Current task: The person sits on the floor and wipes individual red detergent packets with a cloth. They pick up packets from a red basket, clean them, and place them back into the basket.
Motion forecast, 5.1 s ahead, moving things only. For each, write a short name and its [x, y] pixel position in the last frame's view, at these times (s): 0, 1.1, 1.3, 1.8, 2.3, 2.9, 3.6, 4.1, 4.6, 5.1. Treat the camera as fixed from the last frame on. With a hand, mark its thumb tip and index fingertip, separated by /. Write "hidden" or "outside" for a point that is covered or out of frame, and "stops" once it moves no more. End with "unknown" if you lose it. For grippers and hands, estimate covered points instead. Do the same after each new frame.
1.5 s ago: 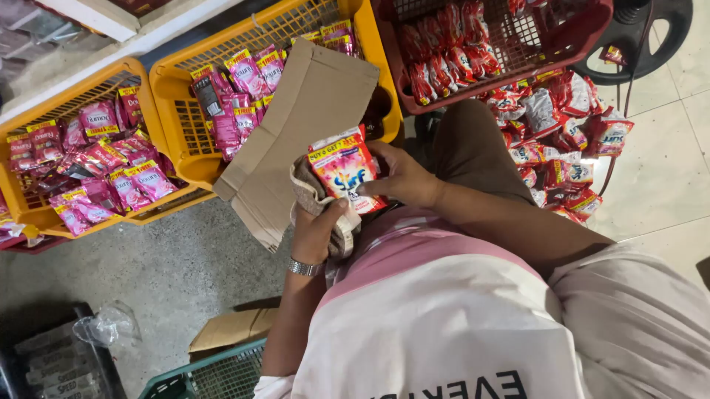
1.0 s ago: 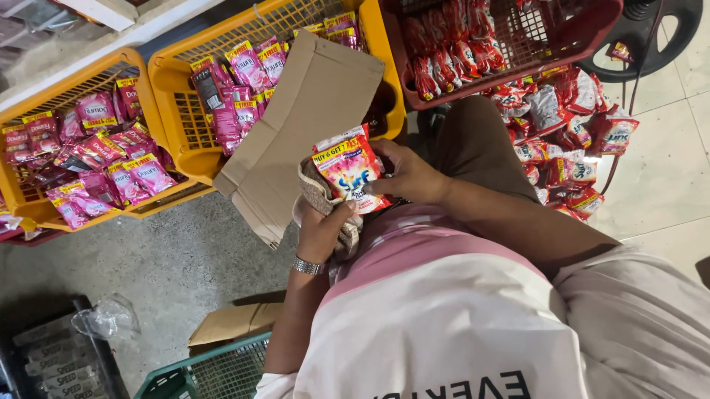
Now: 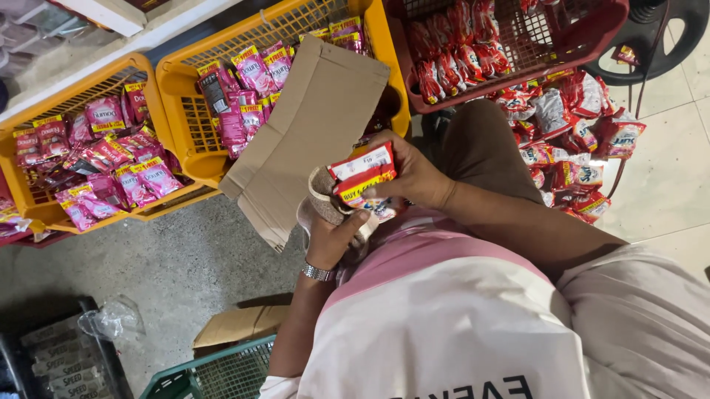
red Surf detergent packet: [366, 183] [357, 195] [357, 196] [361, 195] [359, 194] [360, 196] [362, 202] stops
left hand: [365, 216]/[349, 188] [360, 218]/[344, 187] [355, 219]/[339, 193] [360, 210]/[338, 186] [361, 209]/[343, 187] [361, 212]/[340, 186] [355, 217]/[335, 193] [354, 219]/[333, 191] stops
right hand: [364, 189]/[369, 148] [350, 202]/[349, 163] [350, 204]/[347, 162] [351, 193]/[350, 161] [351, 192]/[350, 162] [350, 194]/[350, 163] [353, 198]/[354, 170] stops

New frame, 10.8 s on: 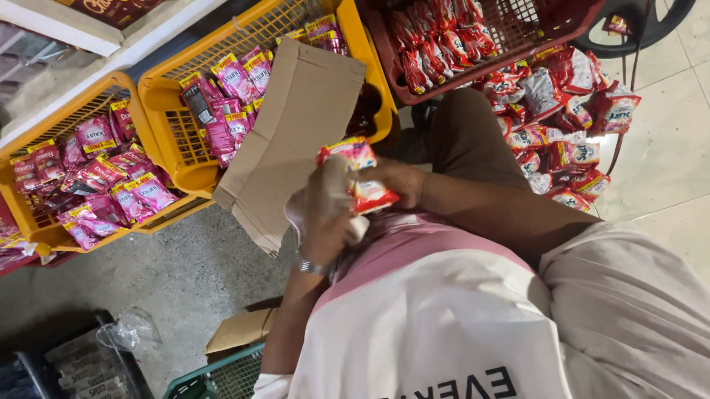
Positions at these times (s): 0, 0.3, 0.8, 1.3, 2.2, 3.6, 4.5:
beige cloth: [324, 194] [330, 179] [330, 185] [302, 185] [308, 210] [315, 204] [317, 124]
red Surf detergent packet: [357, 175] [362, 180] [360, 195] [336, 196] [331, 145] [354, 161] [433, 73]
left hand: [348, 167]/[358, 184] [355, 191]/[345, 159] [368, 184]/[350, 159] [300, 175]/[307, 165] [319, 178]/[322, 168] [353, 176]/[335, 151] [319, 104]/[309, 96]
right hand: [357, 178]/[349, 167] [345, 194]/[342, 159] [357, 205]/[343, 170] [345, 218]/[336, 183] [327, 173]/[340, 132] [357, 136]/[369, 95] [438, 86]/[443, 72]

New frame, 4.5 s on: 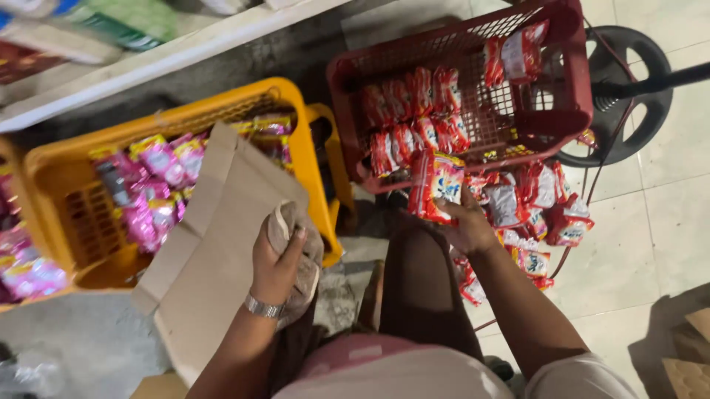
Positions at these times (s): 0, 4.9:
red Surf detergent packet: [517, 55] [473, 76]
right hand: [439, 206]/[446, 183] [472, 79]/[491, 79]

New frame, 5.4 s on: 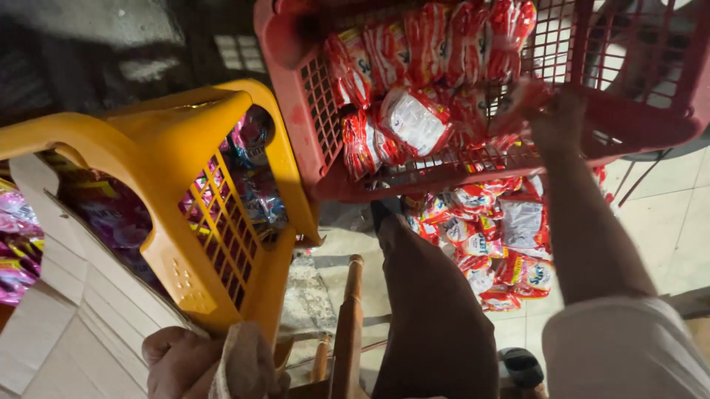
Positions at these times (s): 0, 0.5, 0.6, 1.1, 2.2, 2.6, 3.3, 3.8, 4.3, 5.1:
beige cloth: hidden [269, 382] [271, 388] outside outside outside outside outside outside outside
red Surf detergent packet: [524, 107] [565, 115] [570, 126] [463, 358] outside outside outside outside outside outside
right hand: [539, 101]/[559, 95] [562, 115]/[611, 100] [562, 138]/[625, 115] outside/[478, 333] outside outside outside outside outside outside

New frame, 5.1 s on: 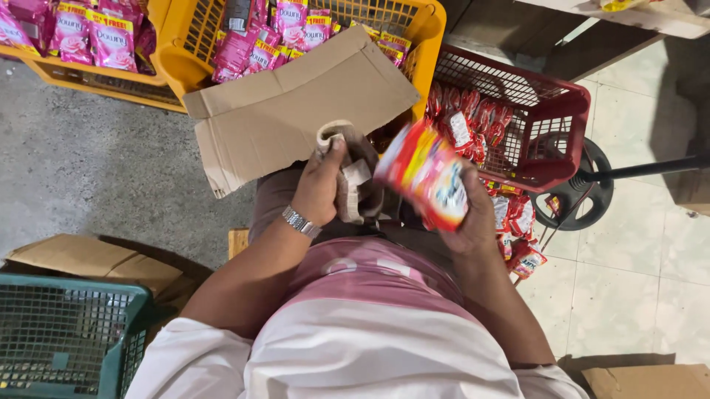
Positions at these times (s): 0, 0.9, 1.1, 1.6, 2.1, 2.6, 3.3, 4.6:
beige cloth: [349, 172] [369, 178] [357, 177] [379, 177] [401, 170] [370, 163] [369, 170] [375, 178]
red Surf detergent packet: [425, 175] [403, 201] [413, 210] [439, 198] [415, 225] [400, 204] [415, 206] [404, 166]
left hand: [343, 148]/[357, 146] [382, 167]/[382, 154] [362, 154]/[370, 150] [383, 222]/[400, 167] [421, 236]/[431, 205] [372, 161]/[383, 152] [374, 160]/[387, 152] [402, 192]/[384, 162]
right hand: [470, 174]/[449, 165] [387, 205]/[403, 182] [435, 205]/[417, 185] [471, 192]/[433, 186] [413, 218]/[408, 209] [385, 229]/[405, 179] [411, 221]/[430, 184] [442, 168]/[419, 166]

